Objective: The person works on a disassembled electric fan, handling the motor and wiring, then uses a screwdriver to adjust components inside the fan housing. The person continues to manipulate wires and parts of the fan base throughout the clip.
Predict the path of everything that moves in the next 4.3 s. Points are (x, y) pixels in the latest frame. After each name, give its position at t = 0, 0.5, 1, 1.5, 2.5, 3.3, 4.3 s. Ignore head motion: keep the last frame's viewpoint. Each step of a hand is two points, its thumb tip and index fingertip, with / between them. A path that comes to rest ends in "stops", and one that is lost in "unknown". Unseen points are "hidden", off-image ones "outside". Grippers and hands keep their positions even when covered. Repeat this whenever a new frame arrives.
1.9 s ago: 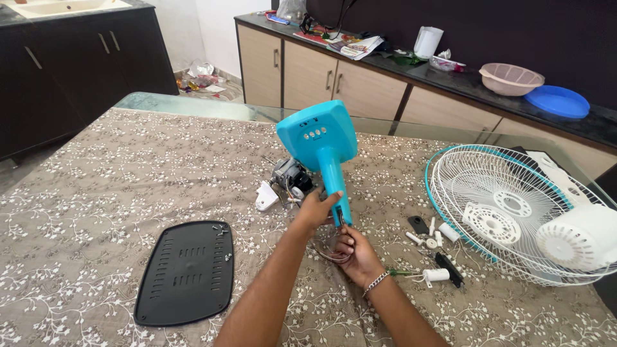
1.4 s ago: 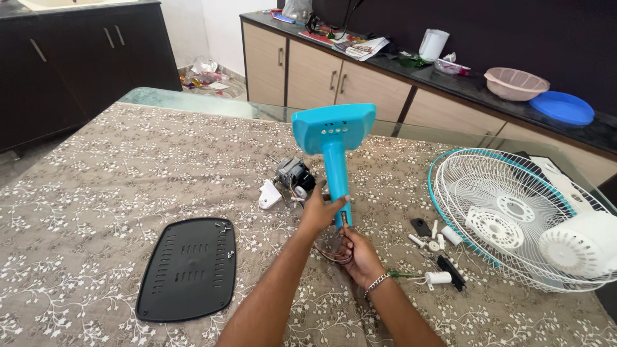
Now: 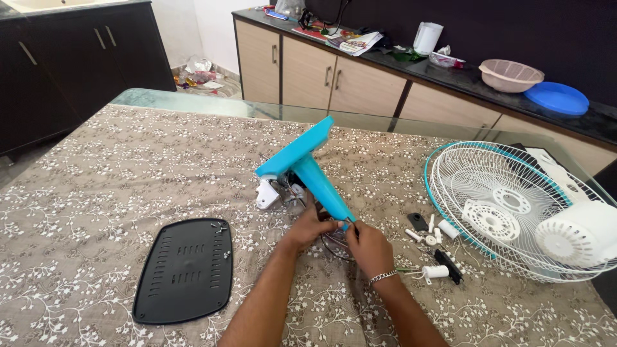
turquoise fan base: (305, 166) (286, 175) (287, 174) (295, 165) (301, 152) (294, 153) (286, 159)
bundle of motor wires: (335, 247) (337, 243) (337, 243) (337, 242) (341, 236) stops
left hand: (341, 225)/(311, 184) (340, 214)/(338, 205) (342, 217)/(337, 202) (346, 216)/(316, 186) (339, 205)/(317, 180) (337, 206)/(313, 180) (340, 212)/(311, 187)
right hand: (349, 226)/(354, 232) (351, 225)/(353, 230) (351, 225)/(354, 230) (350, 225)/(353, 226) (357, 220)/(357, 216) (352, 223)/(357, 220) (362, 219)/(357, 223)

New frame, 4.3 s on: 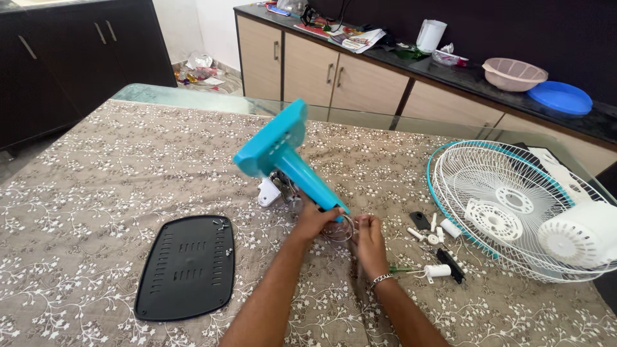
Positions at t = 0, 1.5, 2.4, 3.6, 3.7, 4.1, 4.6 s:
turquoise fan base: (285, 157) (279, 156) (298, 150) (285, 146) (284, 146) (285, 149) (286, 152)
right hand: (362, 217)/(357, 222) (342, 225)/(343, 216) stops

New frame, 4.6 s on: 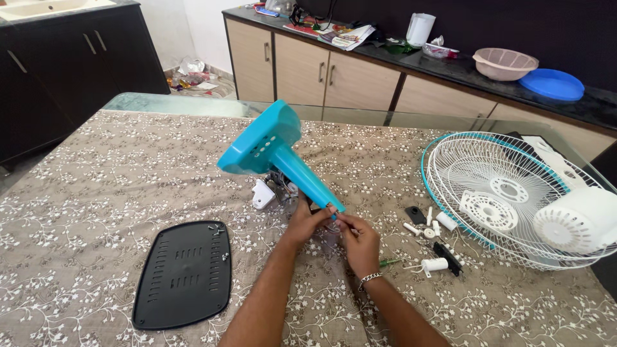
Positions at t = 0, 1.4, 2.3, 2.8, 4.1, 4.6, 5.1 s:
turquoise fan base: (277, 153) (273, 150) (300, 165) (325, 181) (348, 255) (358, 261) (368, 253)
bundle of motor wires: (334, 227) (331, 222) (330, 228) hidden (287, 197) (287, 202) (285, 202)
left hand: (332, 209)/(304, 179) (332, 202)/(300, 176) (333, 214)/(324, 194) (317, 200)/(321, 192) (327, 215)/(332, 206) (329, 223)/(330, 201) (326, 225)/(329, 200)
right hand: (340, 223)/(340, 216) (331, 226)/(337, 221) (336, 223)/(334, 217) (337, 228)/(339, 217) (361, 237)/(358, 225) (346, 239)/(348, 232) (351, 231)/(345, 222)

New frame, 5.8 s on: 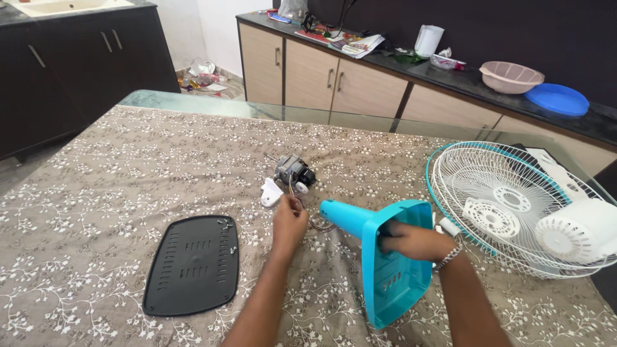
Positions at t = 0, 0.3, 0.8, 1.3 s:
turquoise fan base: (384, 247) (382, 247) (381, 244) (397, 212)
left hand: (307, 213)/(299, 203) (326, 239)/(323, 223) (328, 228)/(325, 223) (323, 211)/(320, 204)
right hand: (384, 245)/(378, 236) (379, 251)/(405, 216) (360, 253)/(400, 216) (424, 189)/(441, 161)

